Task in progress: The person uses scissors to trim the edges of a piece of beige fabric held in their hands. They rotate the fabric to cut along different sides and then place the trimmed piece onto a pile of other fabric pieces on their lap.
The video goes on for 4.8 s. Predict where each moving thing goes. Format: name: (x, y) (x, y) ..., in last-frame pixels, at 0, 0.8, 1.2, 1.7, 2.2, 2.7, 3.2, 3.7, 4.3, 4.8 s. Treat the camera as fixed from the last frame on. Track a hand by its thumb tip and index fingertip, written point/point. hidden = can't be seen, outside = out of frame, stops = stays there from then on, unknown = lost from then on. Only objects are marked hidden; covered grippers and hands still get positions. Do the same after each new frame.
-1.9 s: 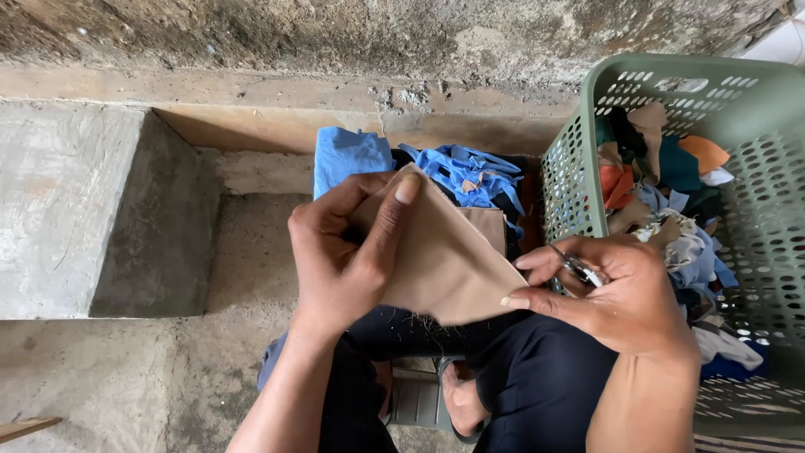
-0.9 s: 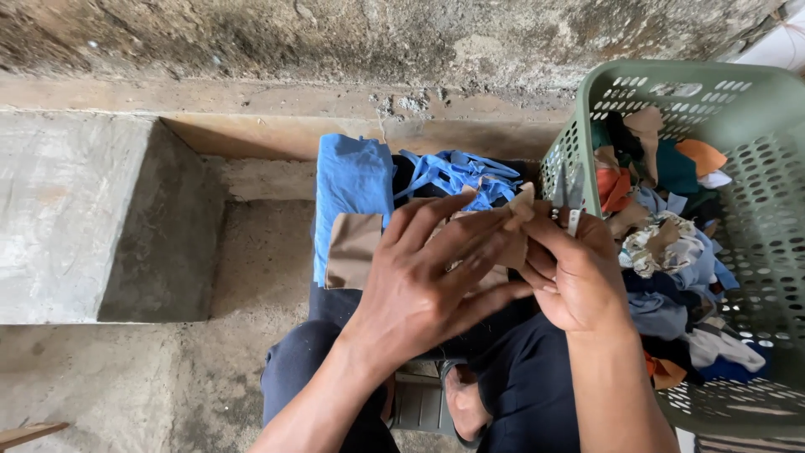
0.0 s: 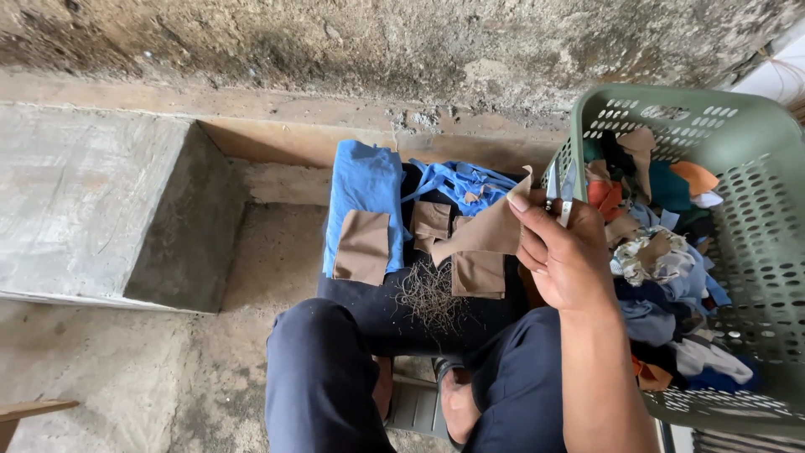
beige fabric piece: (488, 229) (495, 222) (495, 203) (428, 190) (420, 194) stops
small thread scissors: (561, 195) (602, 242) (617, 240) (570, 247) (520, 254) (516, 251) stops
left hand: outside (514, 264)/(488, 266) (534, 238)/(521, 221) (475, 219)/(452, 204) (466, 233)/(442, 209) (460, 233)/(433, 188) (458, 232)/(433, 194) (457, 230)/(423, 174) (460, 232)/(431, 194) (460, 231)/(437, 198)
right hand: (510, 203)/(512, 216) (536, 248)/(544, 228) (538, 237)/(563, 213) (585, 244)/(557, 196) (527, 258)/(520, 302) (519, 258)/(529, 297) stops

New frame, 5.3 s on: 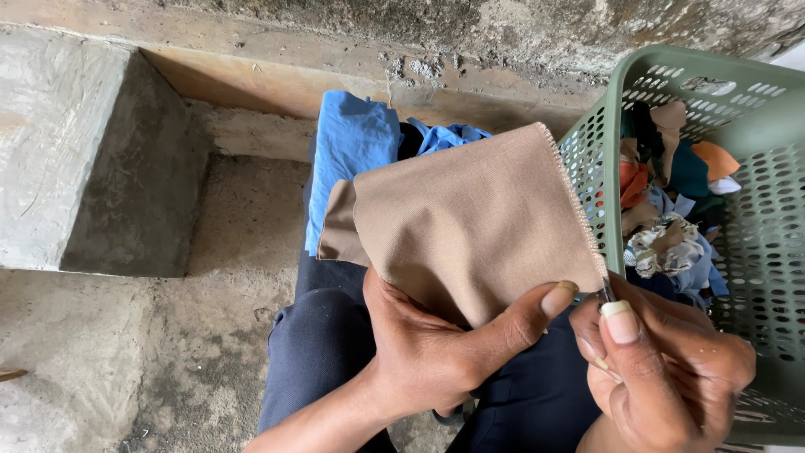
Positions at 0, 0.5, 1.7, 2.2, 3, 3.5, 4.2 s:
beige fabric piece: (477, 220) (477, 220) (483, 223) (517, 242) (458, 198) (451, 197) (456, 202)
small thread scissors: (608, 293) (609, 294) (654, 305) (669, 314) (636, 309) (606, 309) (608, 304)
left hand: (555, 290)/(510, 225) (556, 290)/(511, 227) (566, 284)/(524, 283) (505, 266)/(525, 218) (545, 281)/(506, 237) (552, 289)/(501, 308) (555, 291)/(518, 291)
right hand: (620, 318)/(636, 352) (621, 311)/(641, 365) (605, 313)/(601, 284) (593, 299)/(599, 292) (674, 314)/(607, 281) (632, 308)/(630, 372) (629, 303)/(644, 381)

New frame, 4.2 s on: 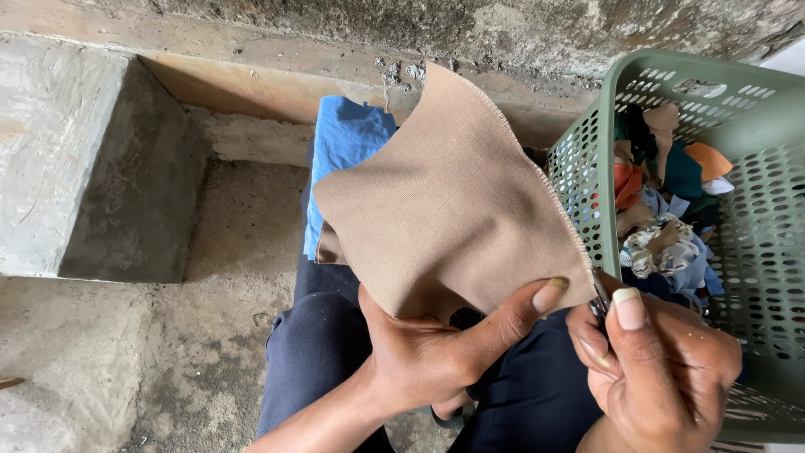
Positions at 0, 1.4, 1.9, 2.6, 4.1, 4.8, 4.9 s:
beige fabric piece: (450, 205) (449, 210) (449, 211) (448, 211) (464, 219) stops
small thread scissors: (600, 303) (596, 296) (593, 294) (597, 287) (603, 286) (633, 292) (641, 306)
left hand: (548, 291)/(512, 291) (543, 286)/(508, 240) (541, 286)/(502, 231) (547, 287)/(508, 256) (566, 297)/(535, 305) (565, 298)/(530, 281) (569, 298)/(543, 278)
right hand: (620, 301)/(636, 378) (615, 295)/(627, 368) (615, 294)/(603, 357) (623, 295)/(635, 362) (620, 294)/(604, 354) (623, 315)/(598, 290) (591, 299)/(606, 323)

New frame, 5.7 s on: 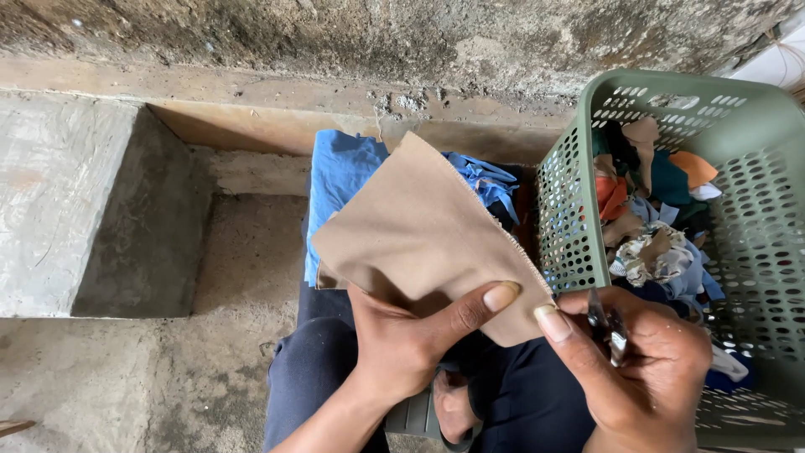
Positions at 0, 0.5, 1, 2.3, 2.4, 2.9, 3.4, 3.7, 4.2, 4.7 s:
small thread scissors: (608, 327) (567, 321) (568, 317) (565, 309) (564, 308) (561, 306) (596, 326) (620, 323) (595, 300) (592, 307)
left hand: (502, 288)/(468, 254) (497, 300)/(470, 289) (501, 298)/(471, 287) (502, 298)/(471, 279) (502, 298)/(472, 280) (501, 297)/(475, 283) (498, 293)/(470, 289) (495, 287)/(445, 251) (505, 288)/(445, 258) (499, 285)/(461, 280)
right hand: (552, 309)/(554, 321) (589, 321)/(545, 291) (585, 322)/(559, 348) (581, 317)/(596, 375) (580, 316)/(599, 377) (576, 313)/(584, 373) (549, 318)/(550, 318) (573, 314)/(568, 312) (626, 303)/(584, 279) (624, 312)/(592, 332)

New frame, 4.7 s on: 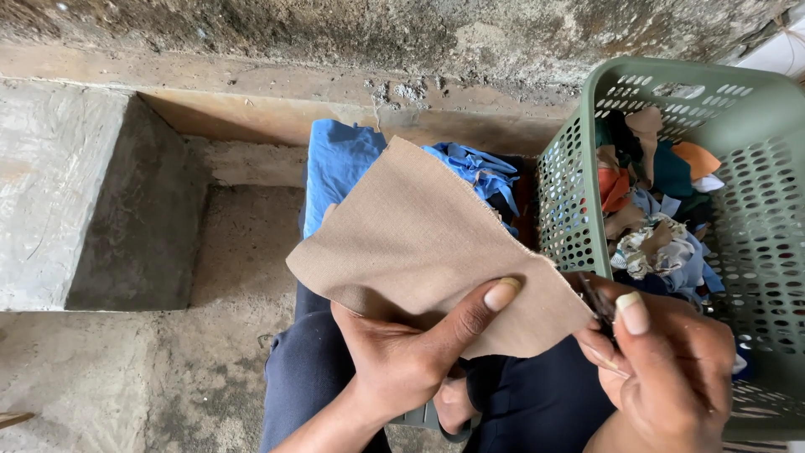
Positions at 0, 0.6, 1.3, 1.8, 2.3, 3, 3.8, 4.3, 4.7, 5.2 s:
small thread scissors: (597, 305) (658, 310) (599, 304) (589, 307) (587, 307) (587, 302) (584, 296) stops
left hand: (502, 283)/(462, 278) (504, 286)/(418, 237) (494, 277)/(464, 259) (490, 272)/(458, 254) (489, 270)/(456, 254) (508, 281)/(462, 318) (508, 287)/(443, 296) (513, 293)/(479, 331) (516, 293)/(461, 356) (521, 291)/(444, 367)
right hand: (631, 311)/(597, 330) (600, 306)/(601, 304) (629, 308)/(588, 318) (613, 310)/(617, 364) (606, 311)/(622, 362) (608, 310)/(590, 358) (604, 300)/(614, 370) (600, 299)/(615, 371) (599, 295)/(616, 373) (597, 294)/(628, 371)

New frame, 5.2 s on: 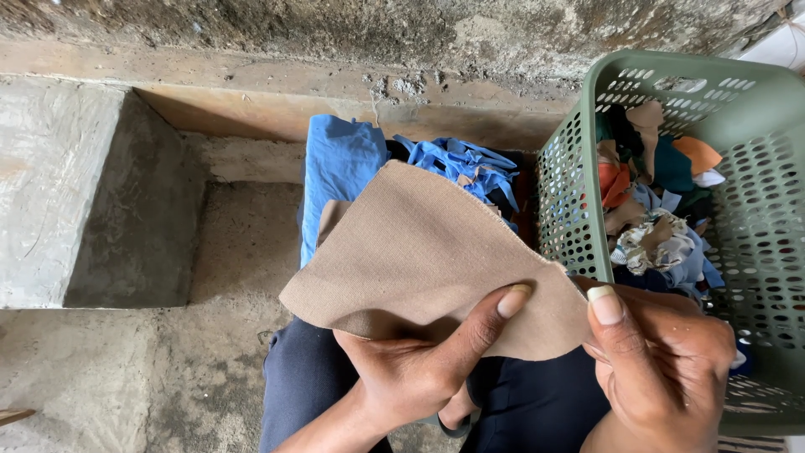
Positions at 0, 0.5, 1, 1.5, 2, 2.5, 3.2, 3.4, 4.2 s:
beige fabric piece: (428, 260) (432, 261) (439, 264) (439, 263) (441, 260) (449, 261) (445, 265) stops
left hand: (520, 289)/(443, 366) (525, 290)/(450, 365) (532, 296)/(466, 375) (530, 302)/(484, 363) (520, 292)/(465, 342) (519, 288)/(475, 347) (518, 292)/(499, 279) (518, 292)/(505, 274) (520, 295)/(504, 272)
right hand: (598, 291)/(629, 369) (604, 294)/(617, 371) (604, 291)/(615, 374) (604, 290)/(625, 375) (618, 300)/(619, 364) (600, 304)/(608, 343) (601, 295)/(620, 378) (600, 293)/(616, 379) (600, 294)/(622, 386)

